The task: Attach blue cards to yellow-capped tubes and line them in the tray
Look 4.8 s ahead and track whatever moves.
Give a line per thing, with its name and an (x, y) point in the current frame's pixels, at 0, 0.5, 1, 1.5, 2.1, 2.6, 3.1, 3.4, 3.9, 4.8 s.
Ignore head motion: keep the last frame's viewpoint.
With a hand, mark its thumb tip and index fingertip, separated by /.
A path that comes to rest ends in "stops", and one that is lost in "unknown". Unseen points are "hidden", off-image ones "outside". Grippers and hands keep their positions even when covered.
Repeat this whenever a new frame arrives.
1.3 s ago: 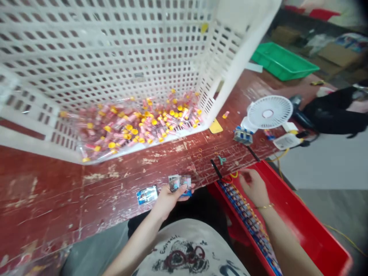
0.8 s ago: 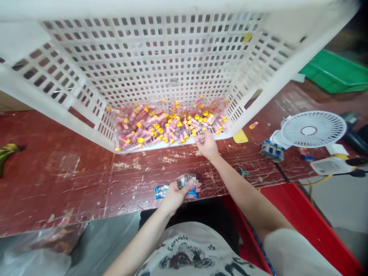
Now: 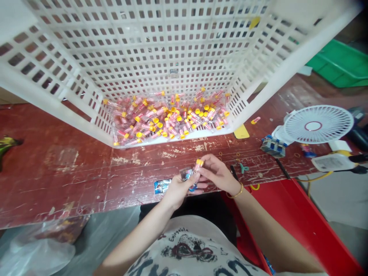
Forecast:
bunch of blue cards: (189, 179) (192, 179) (192, 181) (210, 194) (198, 192) (187, 199) (193, 191) (192, 193) (193, 195) (199, 191)
yellow-capped pink tube: (197, 167) (201, 173) (201, 174) (304, 254) hidden hidden hidden hidden hidden hidden
yellow-capped pink tube: hidden hidden hidden hidden hidden (205, 139) (203, 172) (209, 169) (200, 177) (206, 185)
left hand: (201, 175)/(201, 174) (202, 179)/(203, 180) (203, 181)/(202, 178) (221, 197)/(218, 193) (205, 190)/(207, 194) (195, 192)/(196, 193) (204, 194)/(199, 192) (203, 194)/(199, 191) (201, 186)/(204, 187) (209, 186)/(212, 188)
right hand: (199, 173)/(200, 166) (196, 188)/(200, 168) (195, 192)/(202, 170) (305, 239)/(311, 250) (251, 188)/(252, 182) (204, 140)/(208, 129) (202, 182)/(206, 170) (207, 176)/(213, 167) (202, 179)/(206, 173) (198, 200)/(207, 180)

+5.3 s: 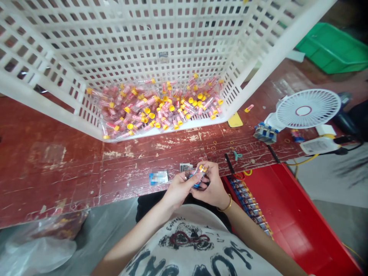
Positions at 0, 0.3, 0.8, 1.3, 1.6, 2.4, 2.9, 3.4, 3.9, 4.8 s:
bunch of blue cards: (194, 179) (193, 179) (195, 178) (224, 193) (221, 194) (160, 181) (167, 174) (171, 172) (181, 171) (182, 169)
yellow-capped pink tube: (200, 172) (201, 172) (201, 172) (286, 209) (275, 240) hidden hidden hidden hidden hidden
yellow-capped pink tube: hidden hidden hidden hidden hidden hidden hidden (186, 132) (195, 146) (187, 152)
yellow-capped pink tube: hidden hidden hidden hidden hidden hidden hidden (181, 135) (215, 141) (215, 141)
left hand: (203, 174)/(206, 176) (203, 175)/(206, 176) (203, 174)/(206, 177) (232, 194)/(237, 193) (231, 199)/(228, 194) (162, 181)/(163, 183) (171, 168)/(173, 165) (177, 168)/(178, 168) (184, 174)/(181, 171) (187, 172)/(186, 170)
right hand: (193, 188)/(202, 168) (193, 187)/(202, 168) (195, 187)/(204, 171) (304, 213)/(297, 209) (289, 237)/(284, 239) (197, 158)/(194, 157) (182, 122)/(181, 117) (182, 133)/(191, 130) (195, 151)/(200, 142) (187, 159)/(190, 153)

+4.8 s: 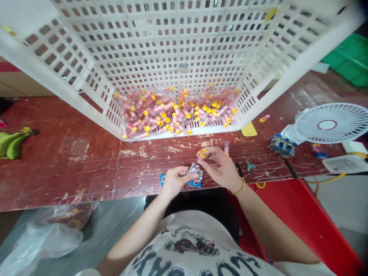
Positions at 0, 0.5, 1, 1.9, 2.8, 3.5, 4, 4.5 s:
bunch of blue cards: (194, 172) (198, 176) (207, 178) (296, 273) hidden hidden hidden hidden
yellow-capped pink tube: (201, 156) (201, 169) (210, 172) (299, 272) hidden hidden hidden hidden
left hand: (199, 176)/(198, 174) (202, 162)/(207, 166) (208, 173)/(210, 172) (210, 182)/(207, 177) (154, 173)/(161, 169) unknown
right hand: (201, 163)/(203, 157) (192, 188)/(203, 162) (199, 185)/(210, 166) (298, 268)/(306, 274) unknown

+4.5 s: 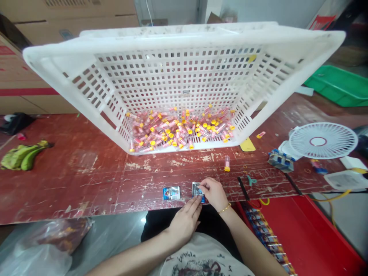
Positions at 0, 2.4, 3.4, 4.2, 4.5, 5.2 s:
bunch of blue cards: (198, 191) (211, 199) (205, 190) (204, 192) (202, 192) (205, 181)
left hand: (199, 221)/(203, 205) (84, 224)/(87, 223) (166, 165)/(170, 180) (191, 190)/(199, 181) (183, 180)/(201, 176) (189, 180)/(201, 178)
right hand: (201, 186)/(201, 188) (201, 201)/(201, 197) (200, 187)/(196, 187) (200, 186)/(189, 184) (201, 182)/(194, 179) (202, 173)/(196, 173)

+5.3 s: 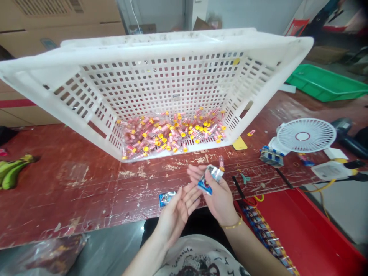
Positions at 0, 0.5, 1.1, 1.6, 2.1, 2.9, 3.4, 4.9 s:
yellow-capped pink tube: (221, 164) (221, 164) (221, 164) (224, 165) (213, 177) (213, 179) (207, 182) (212, 189)
bunch of blue cards: (210, 179) (193, 197) (194, 203) (195, 200) (193, 199) (193, 197) (194, 195) (204, 194)
left hand: (185, 187)/(196, 184) (197, 205)/(198, 191) (200, 194)/(205, 192) (201, 194)/(202, 193) (201, 193)/(201, 193) (206, 196)/(203, 199) (208, 200)/(203, 200) (218, 197)/(215, 194)
right hand: (199, 176)/(195, 175) (191, 189)/(183, 193) (211, 170)/(210, 170) (223, 165)/(224, 162) (215, 176)/(218, 170) (215, 181)/(219, 174) (205, 182)/(208, 178) (218, 193)/(218, 189)

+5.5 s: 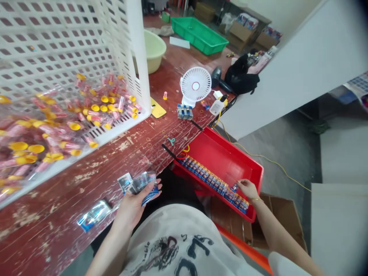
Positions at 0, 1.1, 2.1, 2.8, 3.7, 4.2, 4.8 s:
bunch of blue cards: (147, 186) (115, 186) (129, 183) (129, 176) (152, 178) (166, 186) (163, 179)
yellow-capped pink tube: hidden (138, 126) (128, 154) (141, 168) (166, 172) (189, 170) (235, 194)
left hand: (155, 183)/(154, 177) (120, 176)/(127, 176) (140, 179)/(135, 177) (137, 169)/(143, 167) (164, 176)/(165, 171) (172, 179)/(176, 178) (172, 174)/(171, 170)
right hand: (234, 182)/(237, 184) (135, 124)/(137, 123) (123, 159)/(125, 156) (138, 189)/(139, 161) (159, 192)/(164, 169) (198, 164)/(197, 163) (235, 192)/(235, 192)

